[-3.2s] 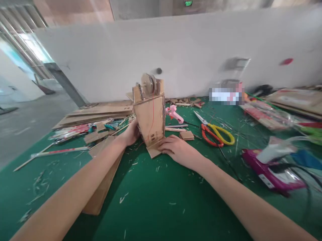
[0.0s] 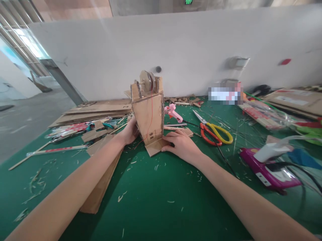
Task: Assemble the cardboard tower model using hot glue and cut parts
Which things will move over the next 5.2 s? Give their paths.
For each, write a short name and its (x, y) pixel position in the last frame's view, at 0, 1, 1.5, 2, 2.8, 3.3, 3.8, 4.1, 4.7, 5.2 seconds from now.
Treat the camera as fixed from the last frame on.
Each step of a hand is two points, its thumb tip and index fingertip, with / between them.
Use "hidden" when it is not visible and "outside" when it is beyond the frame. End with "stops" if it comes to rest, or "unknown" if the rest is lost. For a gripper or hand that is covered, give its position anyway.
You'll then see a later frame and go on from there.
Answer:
cardboard tower model: (149, 116) (151, 116) (148, 114) (149, 120) (150, 133) (152, 135) (152, 134) stops
silver utility knife: (176, 125) (176, 125) (176, 125) (176, 125) (176, 125) (176, 125) (176, 125) (176, 125) (175, 124) (182, 111)
left hand: (142, 114)/(151, 117) (152, 121)/(150, 100) (152, 109)/(147, 100) unknown
right hand: (161, 149)/(161, 140) (162, 148)/(164, 139) (163, 148)/(163, 138) (164, 143)/(163, 122) (166, 133)/(163, 136) (164, 133)/(168, 139) (172, 126)/(168, 127) (186, 127)/(185, 129) (179, 125)/(177, 126) (180, 125)/(173, 124)

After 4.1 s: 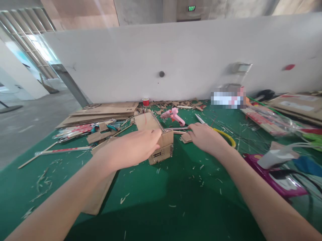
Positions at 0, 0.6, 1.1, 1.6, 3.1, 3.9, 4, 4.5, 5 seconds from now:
cardboard tower model: (156, 137) (157, 136) (157, 136) (157, 136) (153, 129) stops
silver utility knife: (180, 129) (177, 129) (182, 119) (191, 126) (181, 126) (181, 124) (178, 122) (176, 124) (175, 125)
left hand: (158, 147)/(148, 149) (158, 146)/(148, 148) (158, 146)/(148, 148) (159, 145)/(149, 148) (155, 134)/(151, 136) stops
right hand: (189, 131)/(188, 132) (181, 129)/(179, 130) (182, 129)/(176, 127) (185, 132)/(186, 132) (181, 136)/(178, 136) (187, 139)/(179, 121) (186, 140)/(178, 122) (192, 152)/(176, 126) (189, 152)/(176, 125)

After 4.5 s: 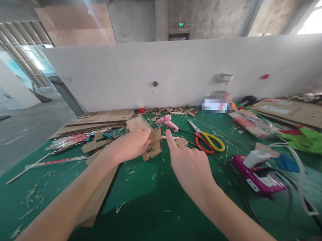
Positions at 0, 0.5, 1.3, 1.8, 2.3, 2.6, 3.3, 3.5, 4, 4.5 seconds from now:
left hand: (150, 141)/(146, 143) (150, 141)/(146, 143) (151, 142)/(147, 143) (151, 143)/(148, 144) (156, 134)/(151, 139) (156, 131)/(156, 134) (156, 131)/(157, 130) (157, 131)/(158, 131) stops
right hand: (183, 156)/(168, 132) (180, 156)/(168, 132) (176, 154)/(167, 130) (172, 153)/(166, 131) (175, 153)/(167, 131) (175, 152)/(167, 131) (173, 154)/(166, 134) (173, 152)/(166, 134) (174, 149)/(166, 133) (180, 150)/(167, 131)

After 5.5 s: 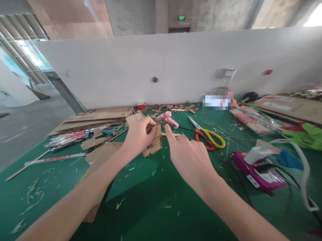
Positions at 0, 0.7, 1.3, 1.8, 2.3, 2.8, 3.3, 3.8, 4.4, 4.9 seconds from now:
silver utility knife: (164, 127) (164, 129) (163, 128) (163, 131) (163, 130) (164, 134) (163, 134) (163, 137) stops
right hand: (181, 147)/(168, 125) (184, 150)/(168, 128) (175, 147)/(166, 126) (177, 154)/(166, 131) (174, 149)/(165, 129) (175, 154)/(167, 132) (174, 150)/(167, 131) (174, 155)/(167, 134) (177, 158)/(166, 137) (177, 156)/(166, 136)

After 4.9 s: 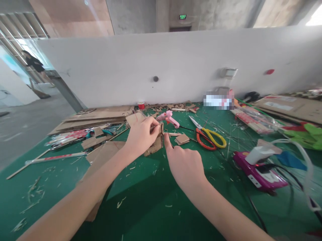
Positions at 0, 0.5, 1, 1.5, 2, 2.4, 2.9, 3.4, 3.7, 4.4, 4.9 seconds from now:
silver utility knife: (164, 136) (163, 136) (164, 134) (164, 134) (164, 134) (164, 134) (172, 135) (179, 136) hidden hidden hidden
thin cardboard offcut strip: hidden hidden hidden (163, 128) (164, 128) (163, 127) (166, 134) (164, 132) (160, 134) (161, 146) (161, 156)
left hand: (157, 127)/(158, 126) (157, 127)/(158, 127) (157, 126)/(157, 127) (157, 127)/(158, 127) (157, 126)/(157, 127) (157, 126)/(157, 127) (156, 126)/(157, 127) (154, 127)/(155, 129) (153, 129)/(152, 128) (152, 132)/(146, 136) (153, 129)/(151, 135)
right hand: (178, 156)/(167, 135) (177, 155)/(166, 134) (182, 150)/(166, 133) (183, 150)/(167, 133) (185, 148)/(167, 133) (183, 149)/(167, 133) (191, 145)/(174, 133) (179, 140)/(178, 126) (162, 137)/(159, 136) (166, 132)/(159, 129) (160, 126)/(160, 130)

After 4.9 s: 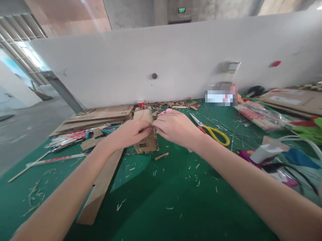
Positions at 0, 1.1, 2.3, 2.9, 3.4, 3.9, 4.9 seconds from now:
silver utility knife: hidden (176, 132) (169, 130) stops
left hand: (151, 129)/(150, 135) (149, 133)/(143, 135) (153, 129)/(144, 135) (154, 128)/(146, 134) stops
right hand: (159, 126)/(159, 130) (180, 133)/(189, 140) (178, 140)/(180, 141) (191, 148)/(183, 147) (191, 147)/(182, 148) (179, 137)/(182, 147) (191, 145)/(184, 147)

